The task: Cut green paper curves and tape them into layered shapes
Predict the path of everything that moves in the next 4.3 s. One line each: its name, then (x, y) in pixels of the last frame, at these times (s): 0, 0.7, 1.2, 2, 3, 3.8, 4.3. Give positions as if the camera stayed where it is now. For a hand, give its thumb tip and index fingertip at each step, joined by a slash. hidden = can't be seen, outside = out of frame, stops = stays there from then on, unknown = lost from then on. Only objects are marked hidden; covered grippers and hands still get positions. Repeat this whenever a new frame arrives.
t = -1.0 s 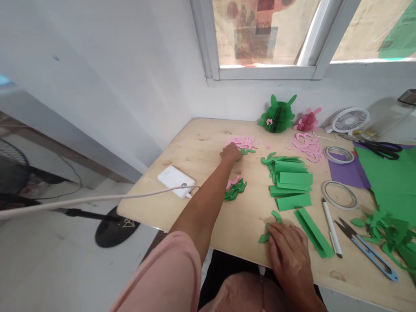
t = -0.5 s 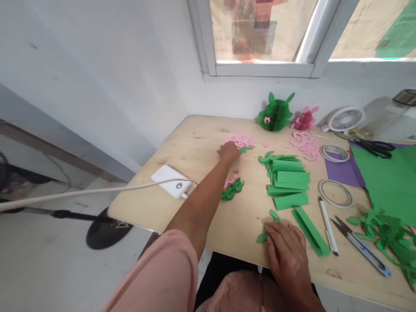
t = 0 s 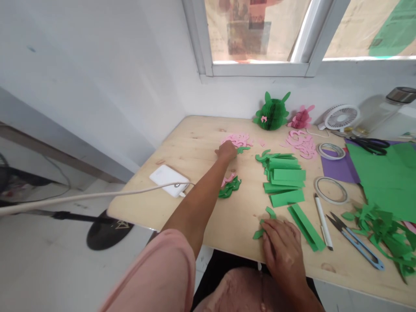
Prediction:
green wavy paper cutout: (242, 149) (241, 159) (243, 221) (247, 222) (247, 231) (255, 232) (245, 208)
green wavy paper cutout: (243, 149) (249, 153) (254, 211) (258, 213) (263, 220) (263, 215) (271, 211)
left hand: (237, 149)/(232, 147) (246, 158)/(245, 151) (254, 218)/(252, 206) (245, 228)/(244, 215) (245, 230)/(244, 216) (249, 241)/(258, 231) (241, 219)/(247, 213)
right hand: (267, 235)/(261, 227) (268, 236)/(262, 227) (281, 227)/(277, 214) (277, 212)/(276, 207) (283, 212)/(282, 208) (278, 207)/(278, 201) (290, 209)/(289, 205)

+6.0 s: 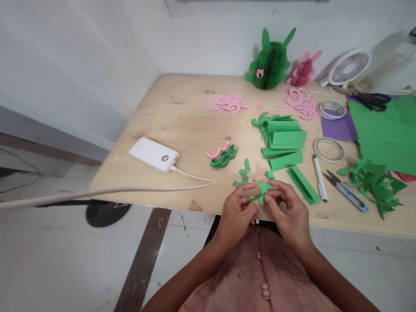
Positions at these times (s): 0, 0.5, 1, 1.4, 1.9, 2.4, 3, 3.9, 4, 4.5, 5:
green wavy paper cutout: (263, 192) (258, 189) (260, 184) (255, 181) (259, 197) (266, 190) (257, 193) (262, 186) (260, 187) (257, 183) (257, 183)
left hand: (261, 202)/(256, 187) (251, 199)/(252, 188) (251, 200)/(259, 195) (258, 204)/(263, 195) (256, 203)/(265, 195) (250, 201)/(261, 196) (253, 197)/(255, 199) (237, 198)/(240, 191) (235, 198)/(238, 190) (233, 195)/(239, 188) (247, 196)/(251, 188)
right hand: (266, 196)/(268, 183) (262, 193)/(263, 180) (262, 194)/(263, 180) (261, 194)/(258, 186) (263, 195)/(258, 191) (264, 197)/(262, 193) (276, 189)/(267, 187) (272, 185)/(266, 183) (270, 183)/(264, 182) (269, 184)/(262, 177) (266, 201)/(259, 191)

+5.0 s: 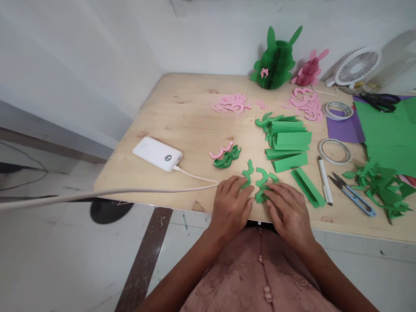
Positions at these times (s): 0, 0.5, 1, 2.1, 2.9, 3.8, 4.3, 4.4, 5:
left hand: (251, 198)/(255, 190) (261, 199)/(261, 194) (257, 197)/(257, 193) (254, 194)/(255, 194) (238, 192)/(241, 185) (235, 192)/(239, 189) (229, 190)/(231, 176) (223, 183)/(221, 166) (213, 161)/(217, 152)
right hand: (270, 203)/(263, 193) (271, 203)/(265, 197) (274, 201)/(269, 196) (275, 200)/(269, 195) stops

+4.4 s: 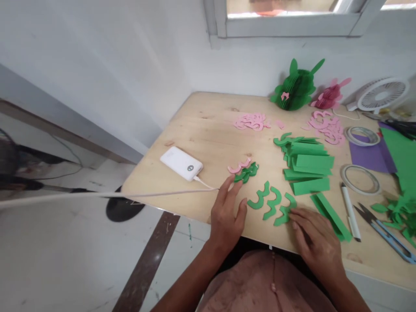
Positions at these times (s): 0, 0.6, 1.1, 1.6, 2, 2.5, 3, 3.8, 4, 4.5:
left hand: (242, 200)/(242, 183) (232, 176)/(237, 168) (231, 171)/(234, 170) (230, 174)/(234, 171) (236, 184)/(239, 171) (234, 181)/(239, 171) (233, 178)/(237, 170) (234, 175)/(239, 171) (238, 178)/(243, 176) (239, 183)/(244, 175)

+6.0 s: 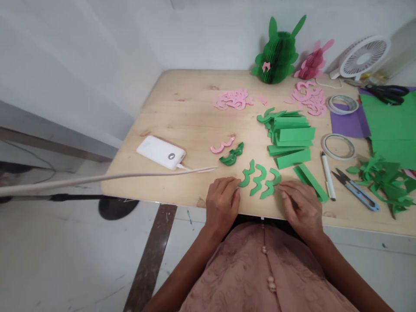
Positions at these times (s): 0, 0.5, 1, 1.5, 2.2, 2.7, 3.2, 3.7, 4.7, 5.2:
green wavy paper cutout: (270, 185) (270, 185) (270, 185) (270, 185) (270, 185) (270, 185) (270, 185) (267, 184) (267, 206) (271, 195)
green wavy paper cutout: (257, 180) (257, 180) (257, 180) (257, 180) (257, 180) (257, 180) (257, 180) (258, 185) (261, 201) (261, 195)
left hand: (237, 189)/(242, 182) (235, 190)/(241, 183) (234, 190)/(241, 184) (234, 190)/(241, 185) (232, 191)/(239, 183) (231, 191)/(239, 184) (248, 203)/(255, 194) (256, 216)/(261, 204) (257, 220)/(265, 221) (259, 184)/(267, 175)
right hand: (284, 195)/(277, 191) (278, 199)/(271, 193) (277, 198)/(270, 192) (275, 198)/(268, 193) (274, 199)/(268, 194) (276, 199)/(270, 192) (274, 199)/(268, 189) (271, 208)/(264, 195) (275, 222)/(264, 218) (275, 188)/(275, 180)

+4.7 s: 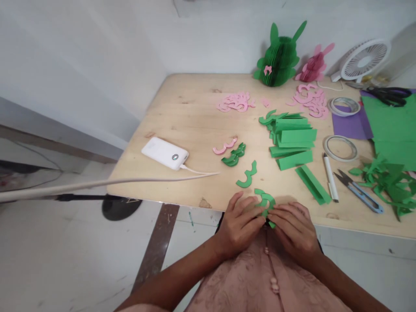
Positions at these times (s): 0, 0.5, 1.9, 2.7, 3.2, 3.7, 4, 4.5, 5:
green wavy paper cutout: (269, 206) (273, 195) (270, 187) (269, 184) stops
green wavy paper cutout: (263, 202) (263, 195) (261, 186) (262, 182) stops
left hand: (259, 220)/(267, 222) (261, 184)/(269, 175) (257, 202)/(257, 192) (257, 197)/(257, 190) (253, 195)/(254, 187) (250, 195)/(253, 180) (252, 198)/(256, 180) (250, 205)/(255, 184) (255, 209)/(260, 189)
right hand: (277, 223)/(266, 219) (277, 189)/(277, 180) (272, 204)/(268, 195) (272, 200)/(267, 190) (273, 201)/(269, 192) (273, 201)/(268, 191) (270, 205)/(264, 193) stops

